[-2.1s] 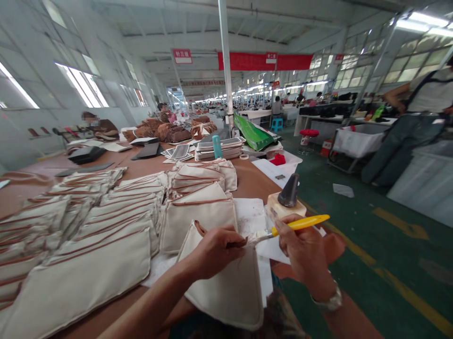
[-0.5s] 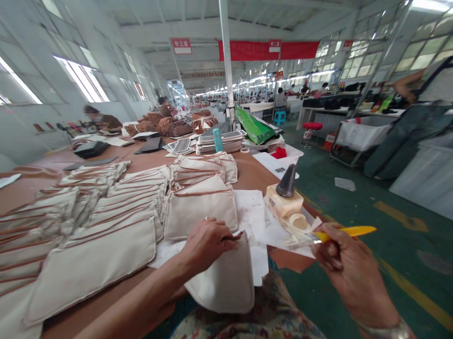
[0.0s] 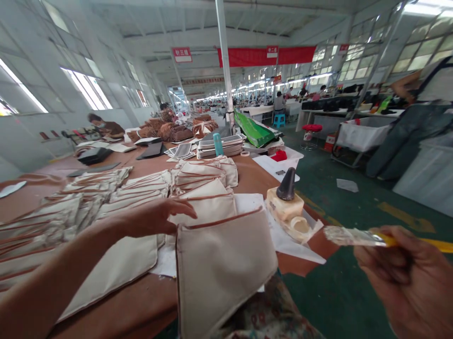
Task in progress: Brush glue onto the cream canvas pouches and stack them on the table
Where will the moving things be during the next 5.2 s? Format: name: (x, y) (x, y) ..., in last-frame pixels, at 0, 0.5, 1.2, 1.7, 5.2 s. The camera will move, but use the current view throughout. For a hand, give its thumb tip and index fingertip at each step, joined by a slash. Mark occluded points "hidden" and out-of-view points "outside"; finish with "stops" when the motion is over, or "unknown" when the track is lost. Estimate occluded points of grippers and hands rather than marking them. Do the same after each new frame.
yellow-handled glue brush: (389, 241) (351, 237) (323, 232) (317, 227) hidden
cream canvas pouch: (223, 268) (238, 273) (240, 273) (243, 283) (104, 272)
cream canvas pouch: (205, 209) (205, 209) (205, 209) (205, 209) (204, 238)
left hand: (183, 228)/(190, 221) (249, 233)/(249, 230) (256, 240)/(255, 244) (258, 257)/(252, 261) (229, 218)/(230, 215)
right hand: (386, 232)/(407, 253) (343, 226)/(356, 244) (316, 223)/(320, 231) (300, 220)/(302, 227) unknown

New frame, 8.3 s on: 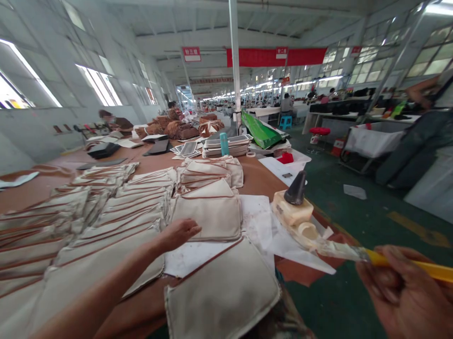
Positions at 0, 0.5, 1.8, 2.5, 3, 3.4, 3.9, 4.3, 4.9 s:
yellow-handled glue brush: (382, 260) (374, 263) (367, 268) (282, 247) (297, 238) (305, 240) (297, 255) (299, 256) (297, 263)
cream canvas pouch: (223, 290) (232, 290) hidden (225, 308) (226, 302) (232, 310) (229, 309) (229, 308) (225, 312)
left hand: (205, 227)/(201, 237) (238, 248)/(238, 248) unknown
right hand: (384, 247)/(391, 269) (364, 250)/(377, 268) (353, 254)/(365, 272) (276, 238)/(279, 247) (284, 231)/(287, 239) (294, 232)/(297, 240) (284, 247)/(290, 254) (282, 251)/(288, 259) (295, 246)/(298, 256)

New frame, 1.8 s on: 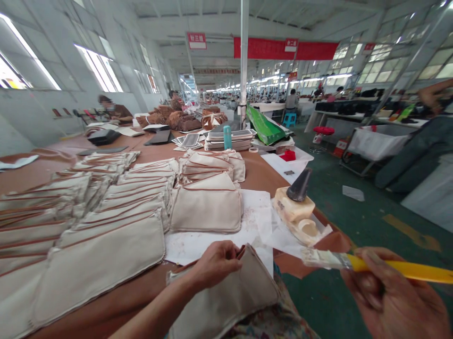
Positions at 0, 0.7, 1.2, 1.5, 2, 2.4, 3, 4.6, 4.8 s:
yellow-handled glue brush: (372, 265) (284, 240) (301, 232) (309, 234) (300, 249) (303, 250) (299, 256) hidden (344, 251)
cream canvas pouch: hidden (227, 295) (229, 290) (236, 298) (233, 297) (232, 296) (229, 298) (105, 275) (105, 275)
cream canvas pouch: (206, 209) (206, 209) (206, 209) (206, 209) (206, 209) (206, 209) (206, 209) (207, 223) (216, 238)
right hand: (360, 250)/(368, 268) (279, 231)/(281, 241) (288, 226)/(289, 233) (299, 226)/(301, 235) (288, 240)/(294, 247) (286, 244)/(291, 252) (298, 240)/(300, 249) unknown

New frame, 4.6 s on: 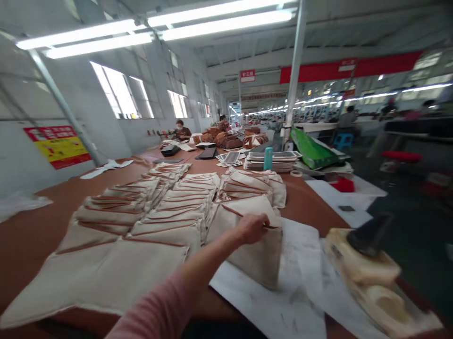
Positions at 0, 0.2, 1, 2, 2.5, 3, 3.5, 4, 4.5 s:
yellow-handled glue brush: hidden outside outside outside outside outside outside outside (440, 321)
cream canvas pouch: (248, 247) (261, 269) outside (298, 298) (364, 320) (261, 285) (264, 286) (278, 288) outside
left hand: (267, 233)/(269, 227) (279, 252)/(280, 253) (324, 313)/(321, 324) outside (389, 327)/(350, 298) (257, 236)/(247, 240) (276, 249)/(272, 246) (296, 251)/(296, 257) (320, 296)/(323, 303)

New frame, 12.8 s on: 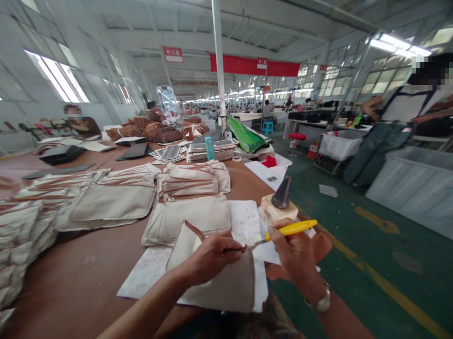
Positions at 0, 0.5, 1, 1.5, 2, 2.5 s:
yellow-handled glue brush: (283, 232) (305, 235) (307, 243) (285, 249) (380, 245) (312, 229)
cream canvas pouch: (216, 275) (218, 276) (215, 275) (216, 280) (238, 263) (197, 281)
left hand: (241, 254)/(241, 266) (246, 269)/(248, 270) (247, 279)/(239, 281) (243, 279)/(235, 277) (210, 180)/(223, 221) (205, 243)/(205, 236)
right hand: (273, 229)/(273, 235) (286, 228)/(286, 237) (287, 239)/(290, 248) (280, 241)/(281, 251) (362, 234)/(359, 242) (304, 225)/(305, 230)

